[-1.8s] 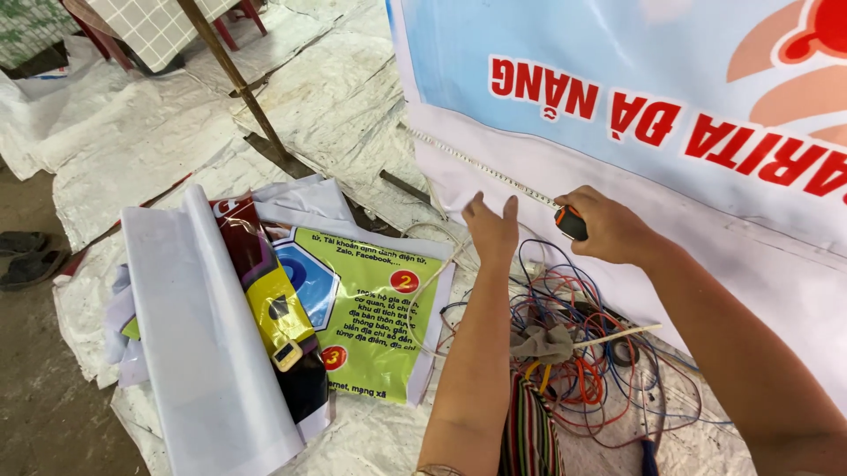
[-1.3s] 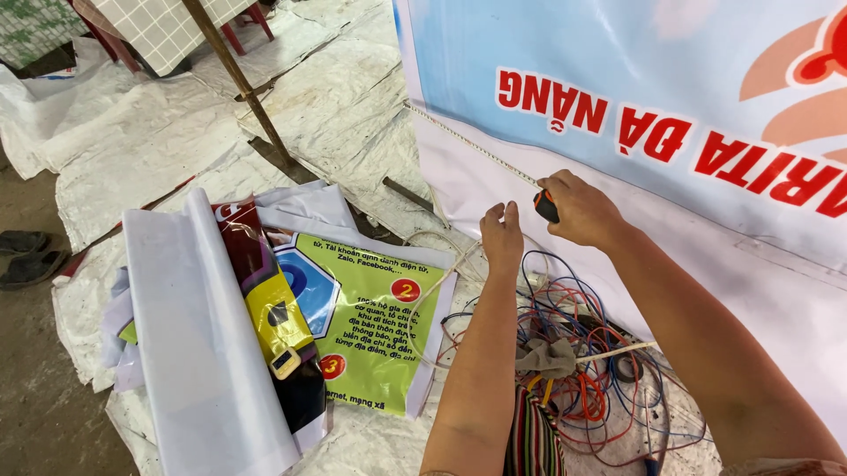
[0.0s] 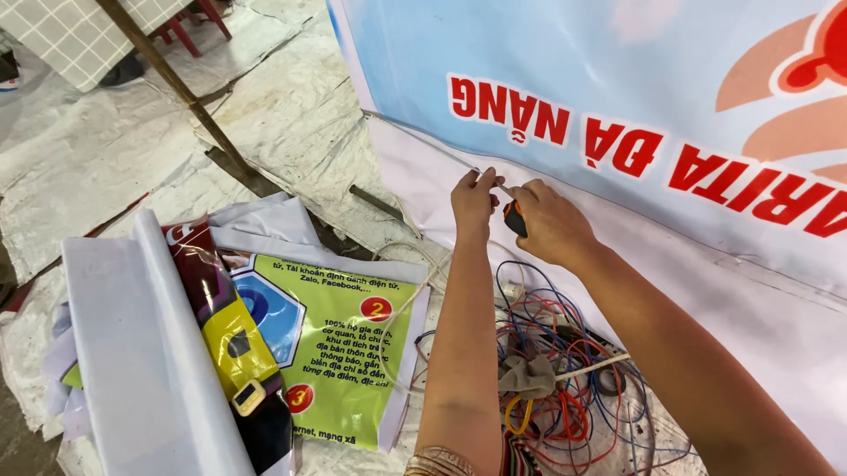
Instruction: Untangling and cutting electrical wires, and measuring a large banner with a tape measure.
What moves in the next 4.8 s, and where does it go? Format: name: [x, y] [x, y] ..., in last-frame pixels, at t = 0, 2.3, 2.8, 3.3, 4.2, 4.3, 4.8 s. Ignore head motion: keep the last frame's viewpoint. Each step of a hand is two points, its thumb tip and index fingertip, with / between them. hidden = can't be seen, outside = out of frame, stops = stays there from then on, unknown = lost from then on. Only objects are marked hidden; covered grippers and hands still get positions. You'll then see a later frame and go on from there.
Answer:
orange and black tape measure: [516, 218] outside outside outside [716, 419] [652, 402] [612, 350]
right hand: [525, 240]/[516, 197] outside outside outside [703, 418]/[713, 392] [648, 403]/[649, 376] [583, 371]/[602, 345]

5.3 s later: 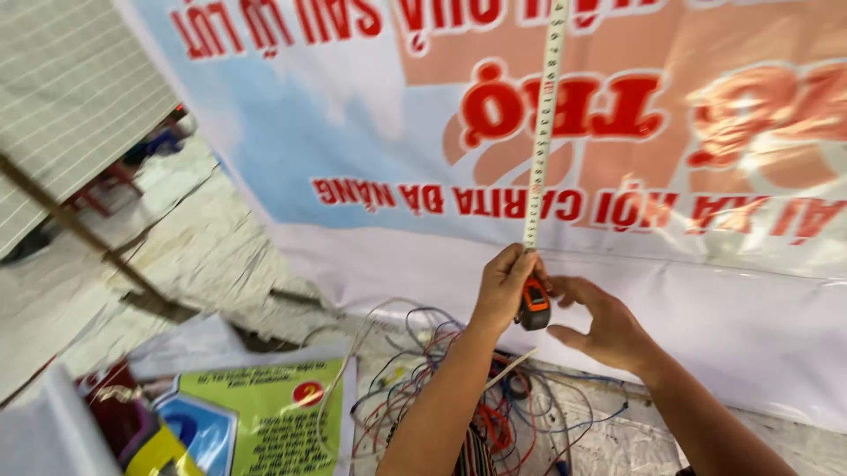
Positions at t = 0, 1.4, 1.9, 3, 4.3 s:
orange and black tape measure: [533, 303] [561, 315] [561, 323] [547, 351] [565, 376]
left hand: [534, 253]/[540, 270] [571, 289]/[576, 284] [570, 305]/[576, 305] [553, 335]/[554, 326] [568, 307]/[563, 312]
right hand: [549, 329]/[554, 285] [614, 61]/[607, 86] [613, 84]/[617, 103] [527, 360]/[555, 331] [548, 400]/[568, 387]

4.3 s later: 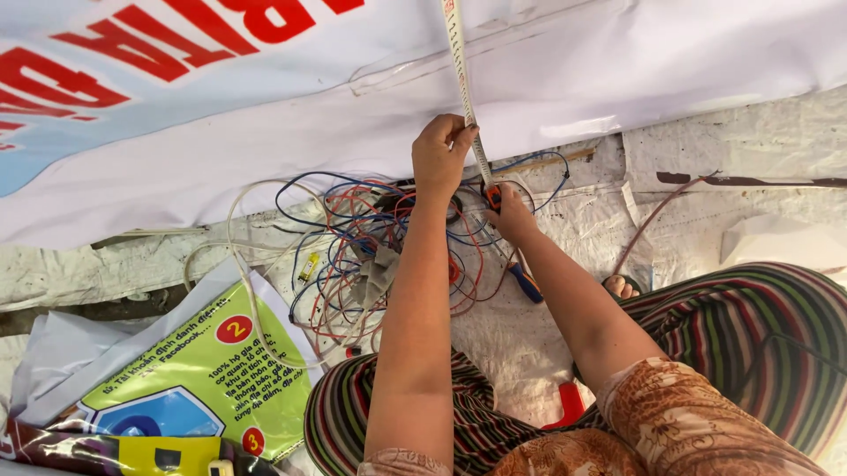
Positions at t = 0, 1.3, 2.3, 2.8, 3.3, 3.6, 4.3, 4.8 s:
orange and black tape measure: [494, 197] [482, 164] [487, 173] [503, 186] [520, 258] [518, 292] [553, 281] [761, 36]
left hand: [472, 122]/[468, 131] [475, 94]/[469, 101] [468, 94]/[461, 100] [481, 108]/[472, 112] [516, 164]/[500, 177] [498, 186]/[493, 206] [20, 401]/[52, 385] [39, 332]/[53, 324]
right hand: [482, 213]/[499, 184] [475, 171]/[495, 167] [473, 192]/[496, 170] [487, 200]/[510, 178] [501, 253]/[524, 223] [494, 269]/[514, 233] [537, 219]/[540, 182] [729, 52]/outside

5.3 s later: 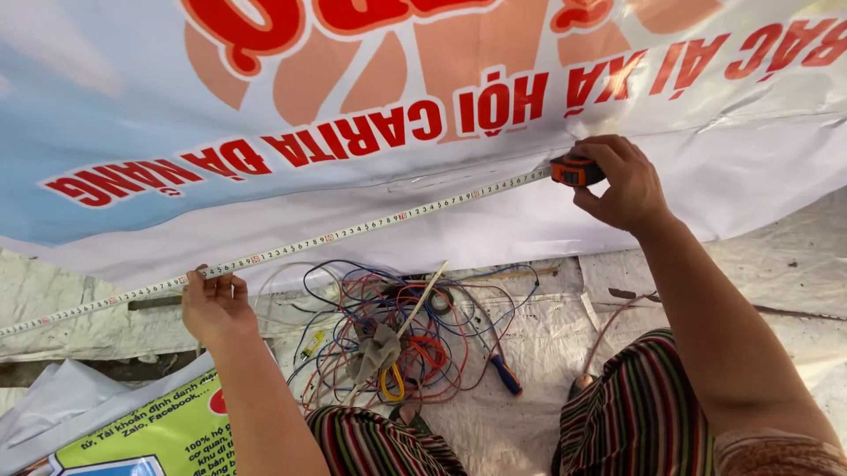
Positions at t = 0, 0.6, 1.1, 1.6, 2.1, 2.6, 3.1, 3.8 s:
orange and black tape measure: [576, 171] [566, 172] [542, 181] [511, 198] [508, 199] [510, 200] [500, 208] [489, 221]
left hand: [191, 277]/[204, 273] [183, 280]/[196, 276] [213, 270]/[221, 265] [214, 270]/[225, 265] [209, 277]/[222, 271] [258, 263]/[260, 260] [359, 253]/[354, 252] [374, 247]/[398, 251]
right hand: [578, 185]/[573, 152] [573, 185]/[567, 152] [556, 198]/[547, 160] [531, 200]/[523, 170] [528, 210]/[519, 174] [529, 210]/[519, 178] [512, 218]/[502, 190] [498, 230]/[487, 204]

